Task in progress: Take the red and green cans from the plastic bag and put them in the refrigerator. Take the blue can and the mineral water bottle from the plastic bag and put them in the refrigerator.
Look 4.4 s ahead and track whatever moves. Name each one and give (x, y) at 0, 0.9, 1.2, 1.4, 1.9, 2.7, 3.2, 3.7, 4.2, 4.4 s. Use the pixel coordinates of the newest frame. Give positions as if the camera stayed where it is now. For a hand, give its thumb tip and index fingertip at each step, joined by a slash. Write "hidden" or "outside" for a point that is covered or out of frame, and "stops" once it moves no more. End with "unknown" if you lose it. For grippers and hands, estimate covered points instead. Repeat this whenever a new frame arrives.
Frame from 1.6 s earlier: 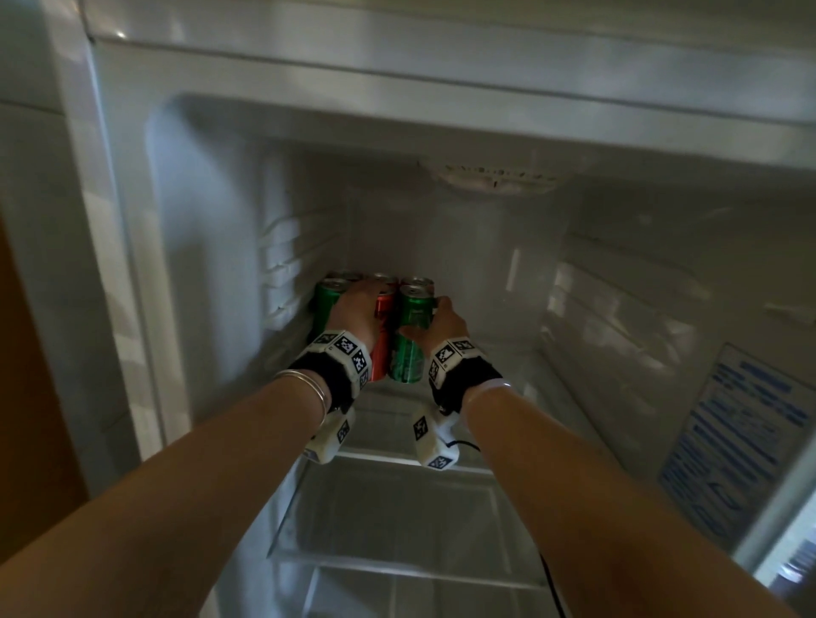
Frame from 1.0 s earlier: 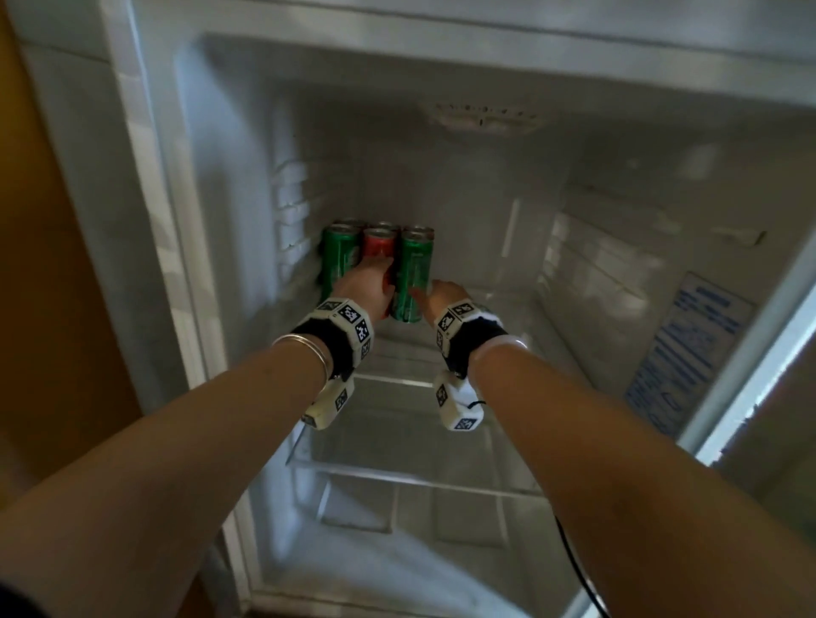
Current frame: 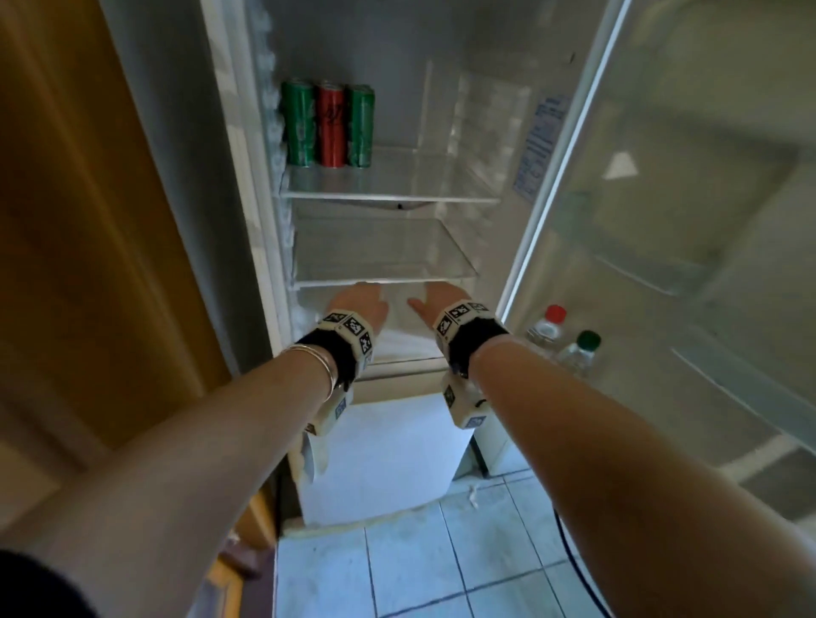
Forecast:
left hand: (380, 296)/(376, 288) (542, 547)/(532, 516) outside outside outside unknown
right hand: (408, 299)/(428, 288) (572, 556)/(586, 542) outside outside outside unknown

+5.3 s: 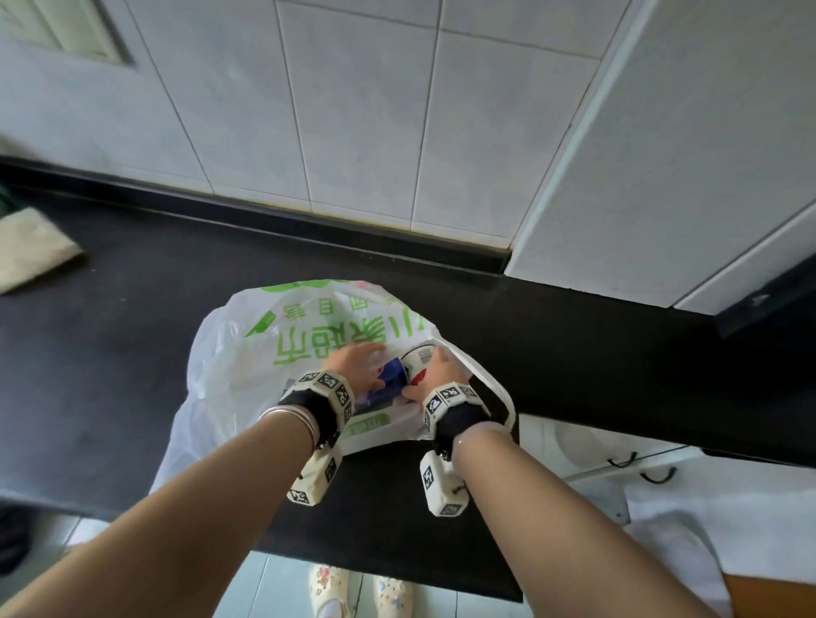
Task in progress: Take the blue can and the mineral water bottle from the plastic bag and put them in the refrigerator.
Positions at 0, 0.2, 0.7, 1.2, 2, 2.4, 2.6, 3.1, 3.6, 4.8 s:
blue can: (388, 380) (374, 377) (380, 384) (384, 381) (360, 387) (351, 411) (350, 438) (426, 552) outside hidden
red-capped water bottle: (420, 366) (416, 369) (420, 375) (422, 391) (413, 404) (408, 420) (415, 445) (522, 560) outside hidden
left hand: (382, 376)/(379, 339) (350, 357)/(363, 346) (356, 350)/(367, 344) (389, 399)/(371, 371) (368, 420)/(346, 366) (368, 438)/(335, 380) (365, 462)/(336, 397) (448, 592)/(430, 486) outside unknown
right hand: (405, 391)/(437, 348) (409, 386)/(434, 353) (408, 396)/(432, 358) (415, 401)/(434, 365) (398, 422)/(414, 362) (395, 443)/(418, 376) (394, 462)/(425, 397) (489, 591)/(556, 530) outside unknown

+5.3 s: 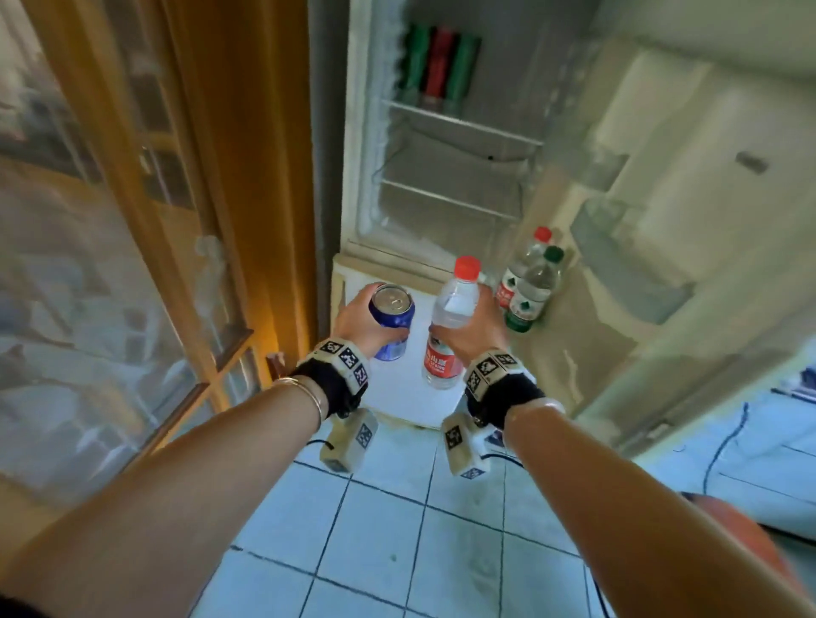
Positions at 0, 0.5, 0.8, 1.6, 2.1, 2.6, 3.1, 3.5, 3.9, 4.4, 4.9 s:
blue can: (390, 321) (455, 273) (482, 270) (484, 283) (483, 277) (435, 212) (430, 109) (422, 87) (422, 79) (422, 72) (415, 60)
red-capped water bottle: (451, 324) (518, 289) (549, 298) (551, 332) (536, 322) (559, 311) stops
left hand: (410, 335)/(389, 291) (460, 274)/(459, 241) (483, 268)/(486, 237) (488, 281)/(493, 254) (481, 274)/(488, 246) (435, 204)/(435, 178) (434, 97)/(431, 71) (436, 71)/(423, 53) (424, 67)/(420, 40) (419, 50)/(423, 46) (424, 64)/(426, 50)
right hand: (425, 323)/(455, 298) (498, 272)/(535, 259) (513, 274)/(558, 259) (523, 310)/(567, 303) (536, 276)/(570, 260) (458, 199)/(476, 194) (457, 115)/(467, 110) (455, 103)/(463, 103) (452, 108)/(459, 110) stops

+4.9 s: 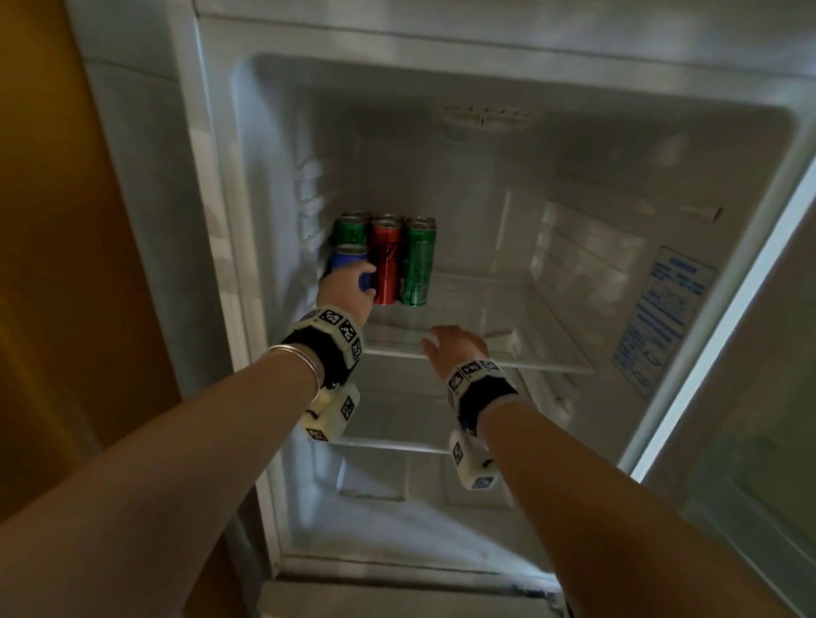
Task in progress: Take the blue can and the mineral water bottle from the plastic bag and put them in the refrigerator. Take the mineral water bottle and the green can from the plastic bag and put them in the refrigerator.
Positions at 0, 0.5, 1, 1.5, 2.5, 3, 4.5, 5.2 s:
blue can: (351, 266) (352, 285) (352, 285) (352, 285) hidden hidden hidden hidden
left hand: (370, 287)/(369, 264) (357, 388)/(361, 362) outside/(344, 583) outside unknown
right hand: (423, 337)/(433, 331) (423, 386)/(435, 365) outside/(451, 606) outside unknown

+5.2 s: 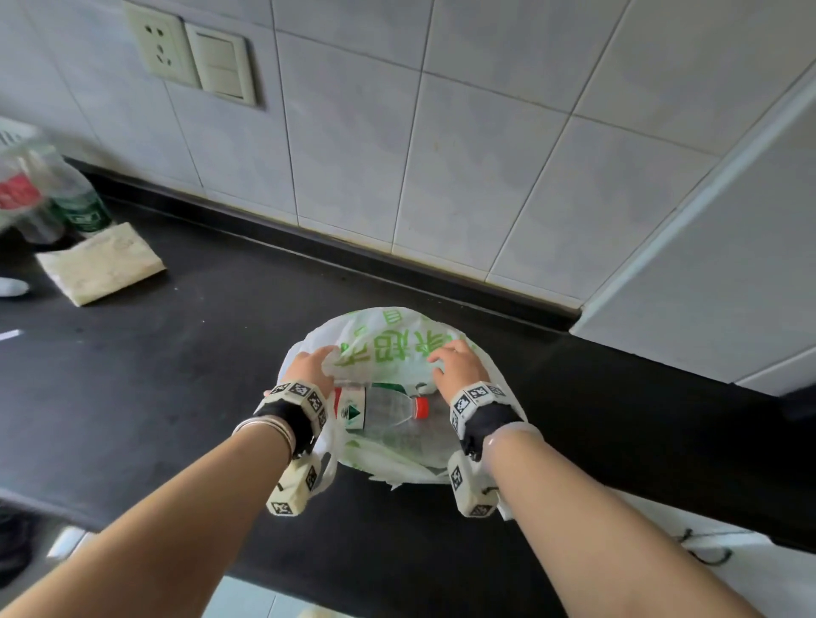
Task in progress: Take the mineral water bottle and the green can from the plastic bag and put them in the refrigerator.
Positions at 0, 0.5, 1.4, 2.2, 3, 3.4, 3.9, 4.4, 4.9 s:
red-capped water bottle: (379, 408) (374, 412) (394, 388) (375, 348) (357, 342) (354, 345) (362, 341) (357, 354) (365, 343)
green can: (389, 387) (389, 387) (389, 387) (389, 387) (389, 387) (409, 378) (426, 366) (426, 387) (421, 380)
white plastic bag with green print: (393, 389) (393, 396) (402, 402) (398, 404) (400, 393) (399, 413) stops
left hand: (329, 378)/(336, 345) (315, 378)/(323, 352) (336, 376)/(339, 352) (386, 373)/(354, 328) (372, 359)/(351, 312) (369, 362)/(354, 318) (380, 348)/(355, 303) (375, 373)/(355, 323) (389, 351)/(357, 301)
right hand: (439, 365)/(429, 359) (422, 405)/(414, 388) (409, 387)/(428, 358) (416, 326)/(417, 366) (428, 367)/(426, 362) (435, 410)/(436, 369) (426, 376)/(445, 341) (411, 397)/(431, 350) (397, 360)/(424, 332)

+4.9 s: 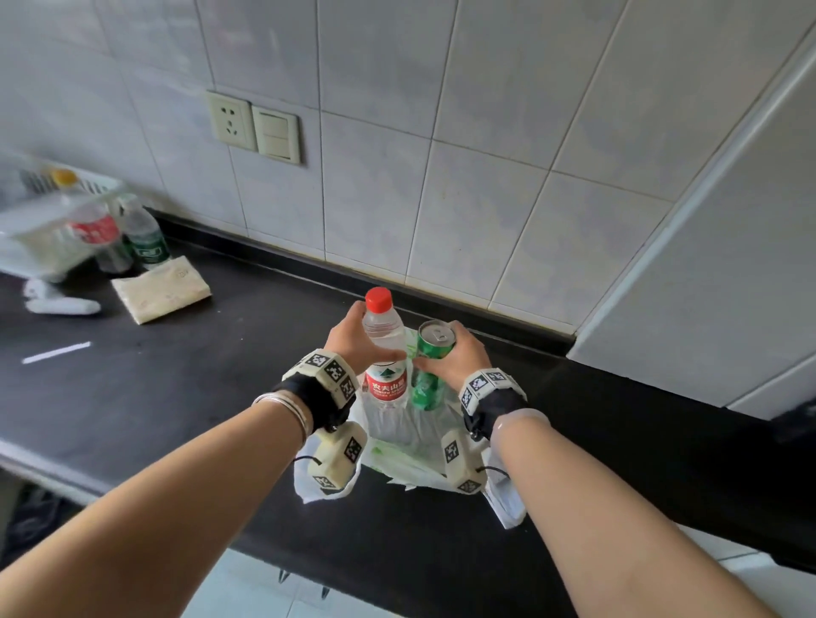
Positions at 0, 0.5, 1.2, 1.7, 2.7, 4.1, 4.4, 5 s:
red-capped water bottle: (384, 348) (371, 379) outside hidden hidden hidden hidden hidden
green can: (431, 364) (451, 382) outside hidden hidden hidden hidden hidden
left hand: (404, 353)/(378, 314) (400, 378)/(357, 338) outside unknown
right hand: (410, 362)/(433, 341) (422, 380)/(442, 344) outside unknown

